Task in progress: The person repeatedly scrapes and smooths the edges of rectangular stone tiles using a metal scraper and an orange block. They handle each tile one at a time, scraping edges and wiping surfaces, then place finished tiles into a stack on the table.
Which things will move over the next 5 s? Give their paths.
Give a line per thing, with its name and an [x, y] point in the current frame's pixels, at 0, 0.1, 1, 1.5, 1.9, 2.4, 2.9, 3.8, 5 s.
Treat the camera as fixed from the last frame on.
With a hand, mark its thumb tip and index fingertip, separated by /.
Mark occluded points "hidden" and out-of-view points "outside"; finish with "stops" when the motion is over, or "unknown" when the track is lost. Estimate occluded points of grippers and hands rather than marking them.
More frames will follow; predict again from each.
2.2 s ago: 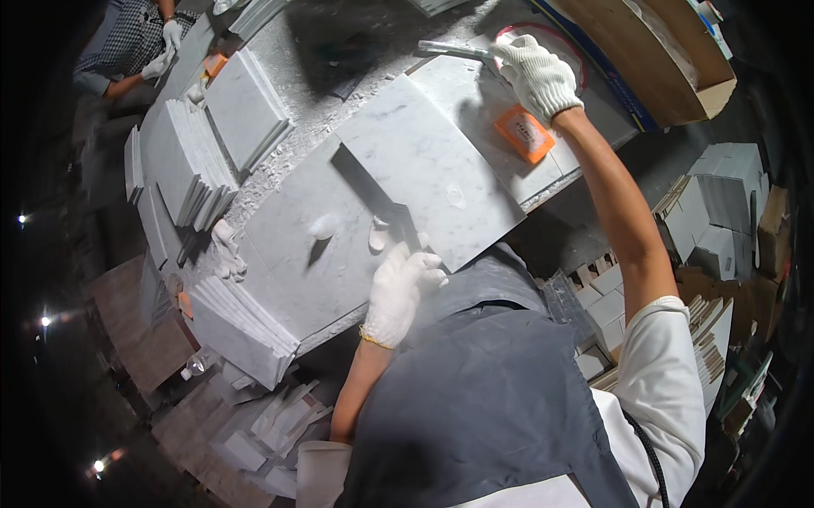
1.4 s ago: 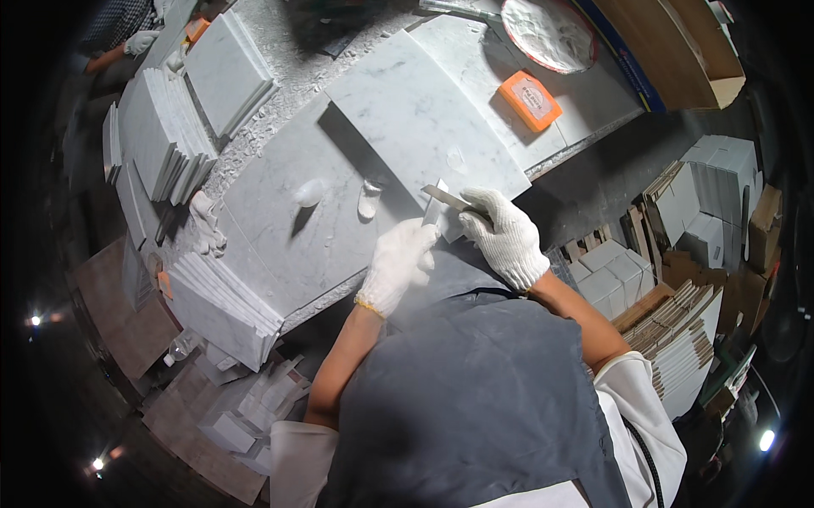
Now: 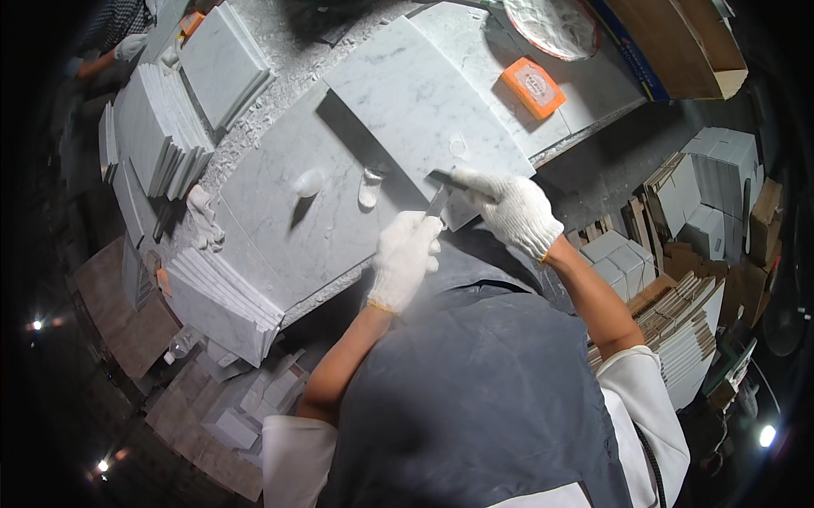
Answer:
long dark metal scraper: [450, 182] [443, 206] [450, 183] [443, 189] [452, 176] [451, 176] [452, 171] [442, 201] [472, 163]
short shiny metal blade: [439, 201] [447, 187] [441, 194] [441, 197] [441, 196] [443, 198] [443, 196] [445, 189] [459, 198]
left hand: [436, 222]/[436, 226] [436, 221]/[434, 224] [438, 218]/[437, 223] [440, 218]/[438, 223] [440, 219]/[438, 223] [442, 210]/[441, 224] [441, 212]/[439, 225] [427, 217]/[422, 209] [445, 225]/[440, 208]
right hand: [461, 219]/[444, 193] [460, 227]/[441, 200] [468, 204]/[456, 176] [470, 208]/[451, 184] [468, 211]/[452, 173] [465, 209]/[454, 181] [463, 209]/[455, 183] [463, 219]/[449, 191] [486, 191]/[491, 161]

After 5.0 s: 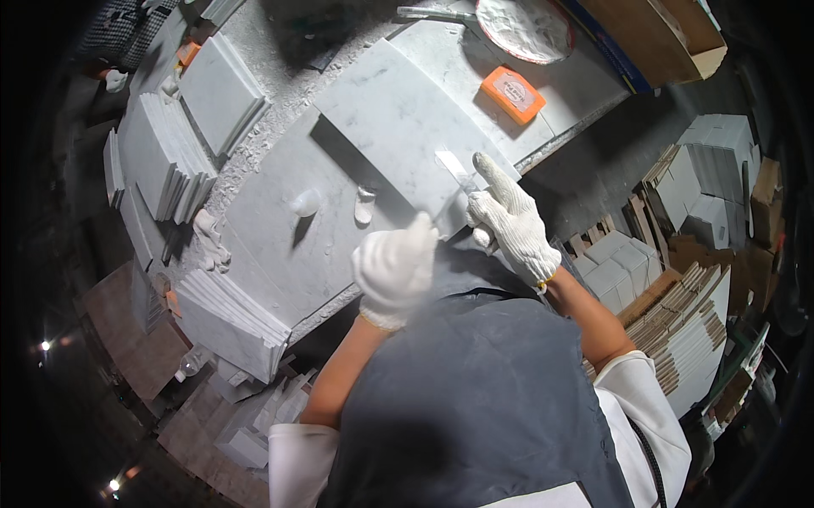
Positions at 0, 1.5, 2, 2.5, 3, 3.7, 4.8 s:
long dark metal scraper: [458, 173] [542, 135] [552, 138] [561, 140] [494, 137] [435, 145] [430, 143]
short shiny metal blade: [446, 207] [464, 56] hidden hidden hidden hidden hidden
left hand: [435, 234]/[429, 218] [445, 76]/[433, 73] [494, 27]/[468, 32] [465, 212]/[468, 162] [482, 256]/[488, 212] [447, 248]/[446, 220] [447, 240]/[448, 217]
right hand: [471, 198]/[477, 170] [551, 158]/[534, 137] [566, 168]/[547, 157] [560, 167]/[544, 159] [512, 160]/[506, 133] [461, 158]/[432, 135] [465, 156]/[430, 139]

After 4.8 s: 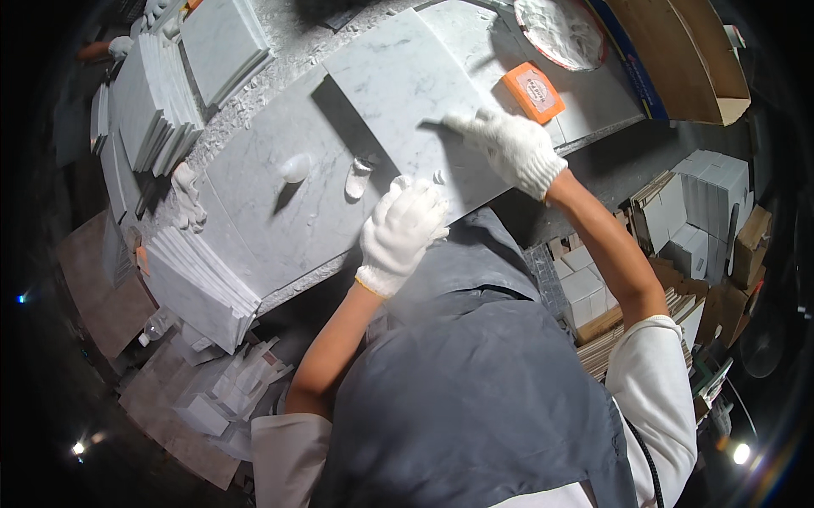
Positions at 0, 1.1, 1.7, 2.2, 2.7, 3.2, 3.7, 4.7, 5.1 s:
long dark metal scraper: [440, 124] [584, 141] [612, 69] [605, 44] [432, 110] [400, 120] [385, 117] [382, 118] [389, 139]
left hand: [438, 227]/[445, 204] [455, 159]/[445, 113] [378, 204]/[355, 176] [374, 209]/[353, 185] [372, 203]/[354, 183] [370, 200]/[357, 182] [367, 197]/[354, 180] [360, 188]/[352, 185] [347, 192]/[338, 188]
right hand: [474, 145]/[441, 120] [576, 171]/[582, 154] [614, 81]/[614, 72] [617, 56]/[618, 46] [465, 121]/[458, 104] [428, 131]/[411, 120] [427, 123]/[400, 115] [422, 121]/[396, 116] [429, 128]/[404, 116]

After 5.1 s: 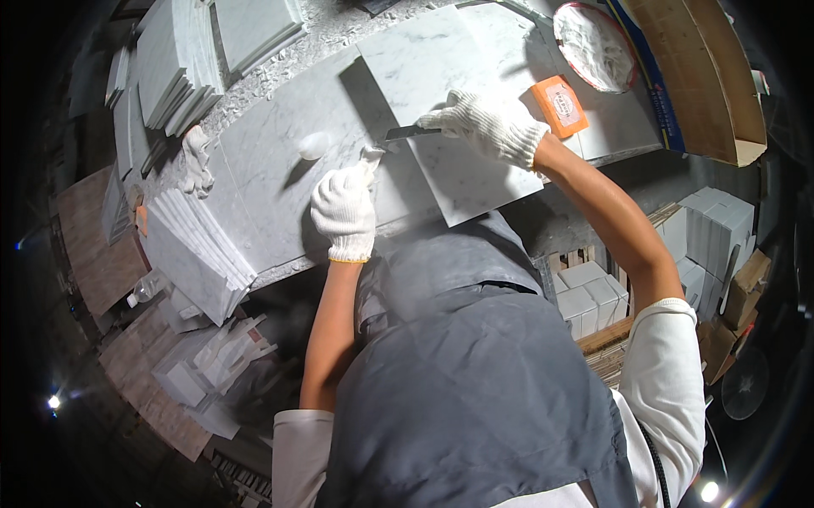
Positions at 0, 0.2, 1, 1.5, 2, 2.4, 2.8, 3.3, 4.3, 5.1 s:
long dark metal scraper: [410, 131] [415, 123] [422, 128] [480, 137] [467, 137] [463, 216] [621, 85] hidden hidden hidden
dusty folded sandpaper piece: [370, 160] [361, 165] [353, 165] [372, 150] [385, 147] [371, 146] [417, 171] [452, 195] [493, 121] [477, 147]
left hand: [360, 177]/[352, 172] [355, 184]/[352, 173] [334, 185]/[333, 171] [344, 167]/[346, 151] [357, 162]/[359, 148] [343, 161]/[347, 148] [388, 175]/[395, 169] [424, 189]/[433, 184] [457, 250]/[462, 230] [410, 261]/[420, 239]
right hand: [451, 126]/[427, 110] [443, 112]/[421, 103] [466, 141]/[422, 124] [514, 166]/[497, 143] [494, 157]/[496, 138] [508, 219]/[484, 200] [639, 107]/[638, 99] [598, 120]/[596, 102] [476, 135]/[487, 131] [478, 160]/[499, 150]

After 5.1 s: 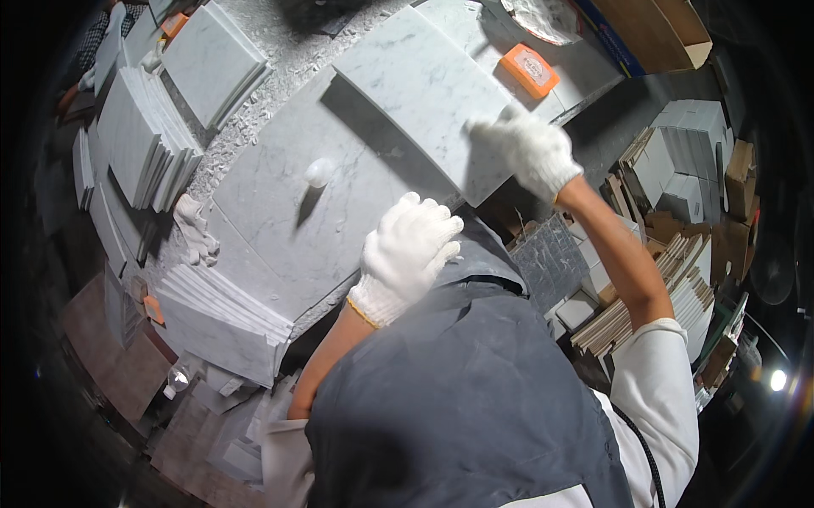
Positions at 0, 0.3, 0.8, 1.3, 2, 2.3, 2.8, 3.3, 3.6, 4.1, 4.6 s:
dusty folded sandpaper piece: [472, 128] [425, 130] [419, 121] [446, 154] [470, 26] stops
left hand: [452, 250]/[457, 225] [438, 254]/[442, 228] [442, 257]/[446, 232] [462, 247]/[463, 224] [364, 85]/[405, 56] [482, 157]/[470, 113] [456, 234]/[456, 218] [458, 223]/[447, 218] [458, 221]/[454, 218] [506, 199]/[503, 200] [511, 210]/[507, 199]
right hand: [478, 139]/[492, 126] [434, 145]/[431, 134] [443, 142]/[421, 119] [475, 156]/[459, 149] [511, 56]/[511, 36] [578, 126]/[577, 117] [525, 152]/[531, 120] [477, 216]/[460, 186] [521, 193]/[519, 164] [542, 48]/[553, 26] [531, 13]/[525, 6]

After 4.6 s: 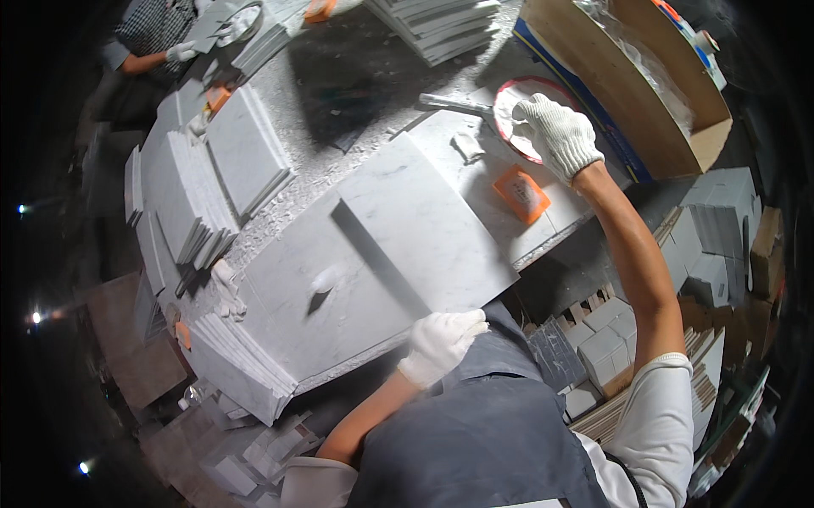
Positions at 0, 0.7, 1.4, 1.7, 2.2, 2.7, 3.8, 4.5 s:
long dark metal scraper: hidden [564, 123] [566, 118] [554, 116] [557, 120] [513, 243] [498, 310] [510, 263]
small translucent plastic bottle: [324, 281] [324, 281] [324, 281] [324, 281] [324, 281] [324, 281] [324, 281] [349, 305]
left hand: [483, 332]/[481, 322] [483, 317]/[480, 320] [482, 315]/[478, 319] [482, 314]/[477, 319] [482, 312]/[480, 314] [490, 324]/[480, 323] [346, 288]/[307, 272] [369, 294]/[347, 288]
right hand: [527, 128]/[522, 120] [580, 125]/[581, 123] [577, 122]/[578, 114] [572, 122]/[572, 115] [577, 125]/[575, 121] [536, 247]/[534, 238] [494, 334]/[487, 315] [519, 293]/[515, 283]

